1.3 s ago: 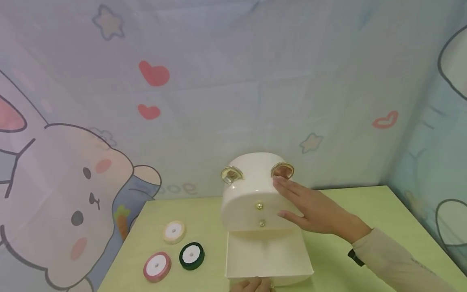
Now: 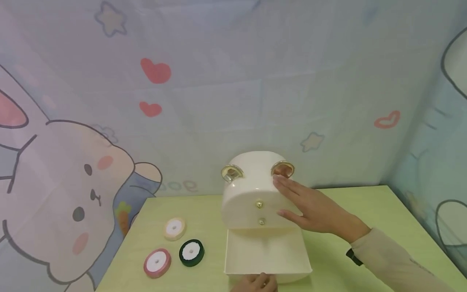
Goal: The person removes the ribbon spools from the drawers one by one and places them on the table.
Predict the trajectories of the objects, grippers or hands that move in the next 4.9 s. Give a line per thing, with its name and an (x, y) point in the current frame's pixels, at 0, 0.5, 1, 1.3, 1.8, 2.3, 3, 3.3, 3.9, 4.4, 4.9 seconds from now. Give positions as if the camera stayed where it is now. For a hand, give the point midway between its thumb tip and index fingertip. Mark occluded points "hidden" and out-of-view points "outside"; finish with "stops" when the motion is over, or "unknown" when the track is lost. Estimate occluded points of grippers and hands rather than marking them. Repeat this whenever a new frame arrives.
cream drawer with gold knob: (267, 255) (267, 255) (267, 256) (265, 254) (264, 247) (264, 243) (263, 240) (263, 238) (262, 235) stops
left hand: (274, 287) (275, 288) (275, 285) (272, 285) (266, 267) (265, 249) (262, 242) (262, 240) (260, 235) stops

